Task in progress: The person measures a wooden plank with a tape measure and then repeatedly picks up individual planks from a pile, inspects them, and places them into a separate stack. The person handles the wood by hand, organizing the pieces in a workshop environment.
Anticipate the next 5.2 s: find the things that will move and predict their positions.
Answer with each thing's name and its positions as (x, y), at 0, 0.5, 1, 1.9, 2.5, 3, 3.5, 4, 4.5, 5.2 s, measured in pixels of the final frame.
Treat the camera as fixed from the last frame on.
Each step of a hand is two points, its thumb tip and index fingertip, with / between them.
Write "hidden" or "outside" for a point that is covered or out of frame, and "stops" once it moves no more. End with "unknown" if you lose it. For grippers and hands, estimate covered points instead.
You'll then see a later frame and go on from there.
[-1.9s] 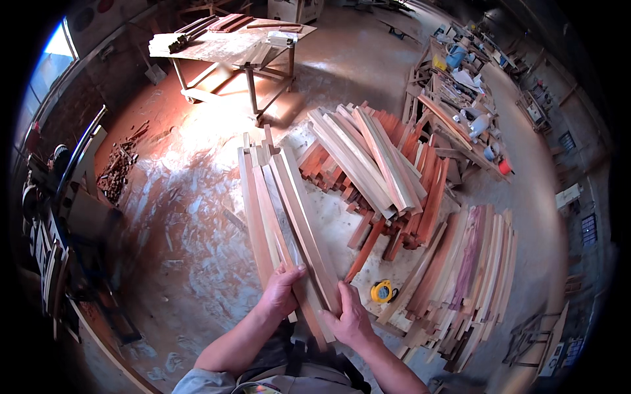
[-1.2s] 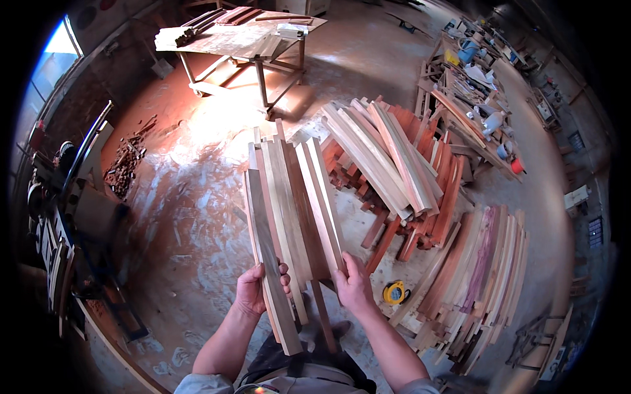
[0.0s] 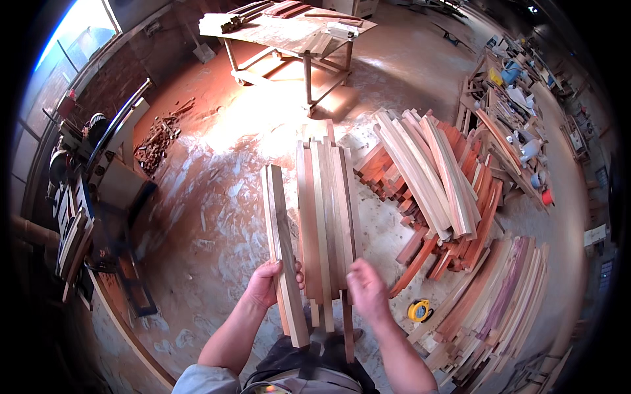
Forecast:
gray and tan wooden planks: (282, 251) (284, 230) (271, 233) (353, 207) (354, 214) (349, 212) hidden hidden hidden hidden
left hand: (279, 263)/(295, 260) (291, 259)/(304, 258) (278, 246)/(287, 250) (310, 258)/(297, 239) (324, 262)/(309, 242) (317, 259)/(301, 241) (298, 259)/(302, 252) (277, 255)/(275, 248) (425, 315)/(429, 293) (491, 316)/(492, 299)
right hand: (346, 278)/(351, 269) (295, 307)/(310, 279) (305, 297)/(319, 272) (357, 270)/(377, 253) (362, 256)/(366, 246) (354, 256)/(364, 245) (357, 287)/(370, 275) (407, 329)/(412, 316) (473, 352)/(477, 345) (436, 376)/(437, 372)

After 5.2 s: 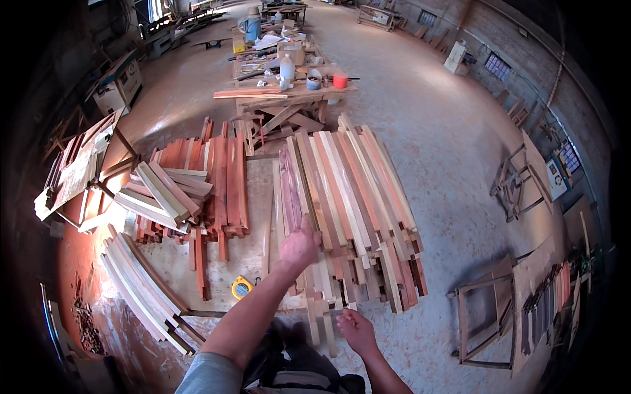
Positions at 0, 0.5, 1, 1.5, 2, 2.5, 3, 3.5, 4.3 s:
light tan wooden plank: (301, 187) (239, 181) (137, 198) (147, 195) stops
knotty tan wooden plank: (314, 192) (314, 192) (314, 192) (314, 192) (314, 192) (308, 187) (307, 201) (299, 221) (302, 231)
reddish wooden plank: hidden hidden hidden hidden (320, 197) (319, 195) (317, 203) (315, 224) (313, 228)
left hand: (315, 233)/(303, 219) (260, 255)/(262, 237) (166, 231)/(166, 223) (165, 232)/(160, 225) (324, 244)/(317, 239) (321, 234)/(312, 231) (319, 263)/(320, 250) (301, 276)/(310, 274) (314, 296)/(309, 294)
right hand: (340, 319)/(341, 313) (353, 301)/(350, 296) (326, 294)/(323, 291) (348, 274)/(347, 271) (348, 258)/(343, 258) (338, 253)/(335, 257) (330, 261)/(330, 266) (331, 292)/(324, 282) (330, 271)/(322, 276)

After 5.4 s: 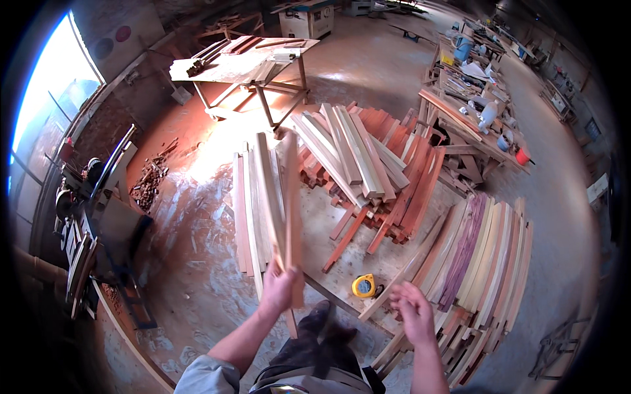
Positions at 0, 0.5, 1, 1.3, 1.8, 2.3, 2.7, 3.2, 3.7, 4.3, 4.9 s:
knotty tan wooden plank: (269, 202) (262, 204) (263, 207) (256, 210) stops
reddish wooden plank: (293, 215) (284, 214) (275, 210) (275, 210) (275, 210) (275, 210) (275, 210) hidden hidden hidden hidden
bunch of pale and pink planks: hidden hidden (492, 262) (492, 262) (492, 262) (492, 261) (488, 260) (473, 286) (455, 297) (458, 301) (456, 306)
left hand: (295, 268)/(292, 259) (257, 252)/(252, 248) (247, 238)/(235, 234) (242, 231)/(231, 228) (237, 223)/(218, 211) (248, 225)/(233, 207) (271, 236)/(260, 215) (408, 332)/(409, 327) (418, 333)/(421, 331) (414, 336)/(414, 333) (422, 340)/(424, 335)
right hand: (400, 302)/(404, 283) (463, 335)/(463, 330) (463, 322)/(483, 318) (461, 309)/(483, 308) (461, 314)/(482, 313) (460, 308)/(478, 309) (457, 296)/(477, 296) (428, 333)/(454, 328) (415, 347)/(427, 333) (409, 349)/(428, 332) (419, 353)/(425, 340)

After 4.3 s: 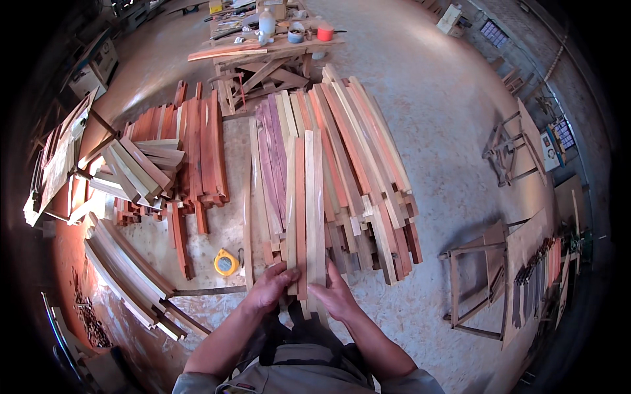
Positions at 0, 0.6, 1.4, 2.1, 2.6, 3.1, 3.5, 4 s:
yellow tape measure: (226, 262) (226, 262) (226, 262) (226, 262) (231, 260) (258, 322) (266, 332) (251, 377)
left hand: (298, 273)/(302, 268) (306, 273)/(311, 263) (308, 277)/(312, 269) (311, 262)/(315, 256) (239, 274)/(233, 253) (243, 313)/(249, 302) (281, 340)/(260, 298) (262, 349)/(265, 352)
right hand: (309, 286)/(316, 256) (325, 281)/(322, 264) (320, 262)/(324, 250) (322, 244)/(329, 227) (370, 262)/(366, 253) (278, 325)/(273, 306) (270, 325)/(271, 312) (364, 154)/(364, 151)

